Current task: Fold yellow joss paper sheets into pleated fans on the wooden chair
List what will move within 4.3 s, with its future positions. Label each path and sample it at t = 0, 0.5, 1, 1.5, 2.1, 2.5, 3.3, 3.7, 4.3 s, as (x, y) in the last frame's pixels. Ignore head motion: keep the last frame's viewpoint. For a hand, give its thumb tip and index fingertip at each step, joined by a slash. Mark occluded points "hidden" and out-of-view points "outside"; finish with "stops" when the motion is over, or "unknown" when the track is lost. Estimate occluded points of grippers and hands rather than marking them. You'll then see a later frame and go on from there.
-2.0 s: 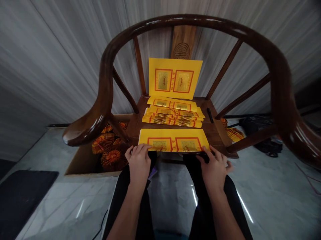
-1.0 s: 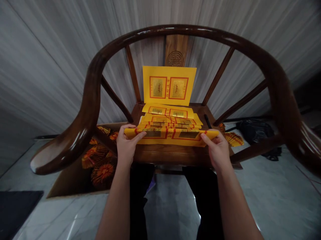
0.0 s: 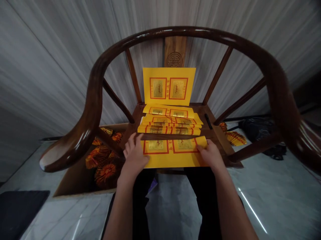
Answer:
yellow joss paper sheet: (172, 151) (172, 151) (172, 102) (171, 115) (174, 109) (179, 115) (176, 152) stops
left hand: (146, 155)/(146, 135) (171, 150)/(171, 139) (158, 106)/(167, 105) (166, 118)/(169, 113) (167, 110)/(171, 111) (169, 112)/(176, 112) (171, 155)/(176, 148) stops
right hand: (198, 145)/(199, 144) (198, 144)/(201, 142) (214, 113)/(208, 108) (196, 120)/(190, 118) (190, 114)/(189, 114) (198, 120)/(196, 116) (169, 123)/(171, 119) (175, 118)/(176, 119) (162, 116)/(159, 112)

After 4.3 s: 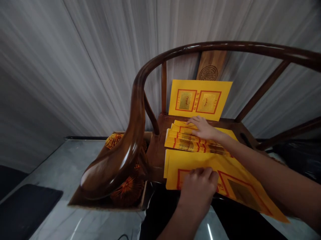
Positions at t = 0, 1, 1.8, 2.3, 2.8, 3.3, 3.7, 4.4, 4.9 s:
yellow joss paper sheet: (216, 177) (218, 180) (226, 190) (228, 197) outside (220, 160) (214, 163) (205, 166) (198, 166)
stack of folded yellow joss paper: (197, 139) (200, 138) (202, 145) (202, 148) (200, 157) (198, 161) (205, 163) (202, 164) (196, 166)
left hand: (214, 181)/(216, 175) (205, 181)/(217, 177) (217, 187)/(221, 184) (219, 195)/(223, 194) (193, 230)/(221, 216) (192, 151)/(209, 142) (196, 153)/(213, 145) (173, 150)/(175, 138) (190, 180)/(172, 172)
right hand: (191, 130)/(187, 125) (225, 132)/(224, 133) (201, 150)/(198, 138) (195, 142)/(194, 138) (192, 139)/(193, 136) (221, 131)/(211, 139) (223, 148)/(214, 145) (221, 157)/(213, 153) (211, 155)/(212, 148)

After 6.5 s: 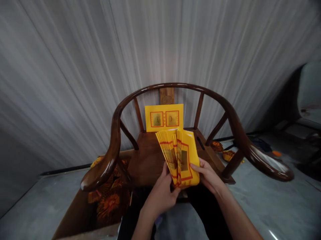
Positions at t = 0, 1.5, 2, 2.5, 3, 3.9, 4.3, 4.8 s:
stack of folded yellow joss paper: (178, 157) (169, 136) (168, 137) (166, 134) (170, 139) (176, 161) (173, 158) (172, 158)
left hand: (179, 187)/(182, 167) (172, 138)/(158, 126) (172, 137)/(160, 127) (173, 138)/(163, 126) (172, 146)/(177, 136) (155, 170)/(151, 163) (155, 164)/(148, 157) (152, 164)/(144, 158)
right hand: (189, 162)/(186, 157) (173, 132)/(177, 121) (178, 131)/(184, 119) (163, 126)/(163, 111) (177, 135)/(181, 119) (196, 161)/(197, 154) (193, 159)/(194, 152) (191, 158)/(198, 151)

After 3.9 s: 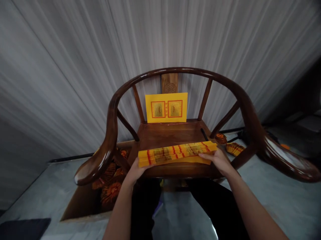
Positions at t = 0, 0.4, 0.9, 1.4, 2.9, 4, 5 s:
stack of folded yellow joss paper: (177, 154) (174, 151) (173, 151) (172, 150) (170, 147) (169, 146) (172, 148)
left hand: (155, 163)/(151, 156) (154, 157)/(148, 149) (151, 157)/(144, 151) (152, 156)/(145, 148) (140, 140)/(142, 145) (141, 141)/(141, 146) (142, 144)/(144, 149)
right hand: (199, 155)/(199, 147) (196, 152)/(197, 145) (194, 152)/(201, 145) (201, 143)/(200, 143) (201, 139)/(201, 147) (173, 146)/(171, 143) (156, 153)/(149, 143)

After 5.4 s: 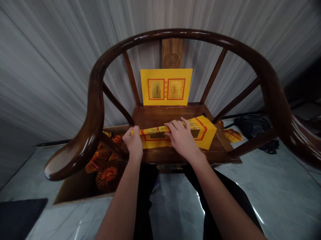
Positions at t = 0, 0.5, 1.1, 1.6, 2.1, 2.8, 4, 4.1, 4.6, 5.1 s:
right hand: (166, 131)/(164, 126) (187, 127)/(189, 127) (195, 132)/(201, 123) (193, 133)/(197, 126) (209, 121)/(206, 125) (206, 120)/(208, 127) (215, 120)/(213, 128) (212, 120)/(212, 127) (212, 120)/(215, 130) (213, 118)/(212, 129)

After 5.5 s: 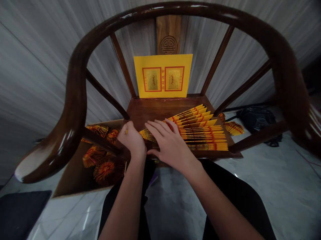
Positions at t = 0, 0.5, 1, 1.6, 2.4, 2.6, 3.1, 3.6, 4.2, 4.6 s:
stack of folded yellow joss paper: (178, 133) (166, 131) (168, 127) (169, 130) (170, 133) (169, 133) (167, 133) (165, 129) (166, 143) (167, 138)
left hand: (132, 124)/(133, 133) (123, 123)/(123, 133) (130, 121)/(131, 126) (123, 122)/(129, 126) (158, 137)/(162, 126) (149, 135)/(159, 132) (151, 138)/(155, 136) (148, 136)/(151, 134) (152, 143)/(162, 137) (142, 142)/(141, 137)
right hand: (149, 148)/(144, 125) (189, 133)/(197, 128) (196, 122)/(202, 117) (205, 115)/(207, 123) (207, 117)/(214, 127) (212, 119)/(218, 127) (196, 133)/(205, 126) (194, 132)/(192, 131) (179, 152)/(169, 138) (200, 138)/(207, 136)

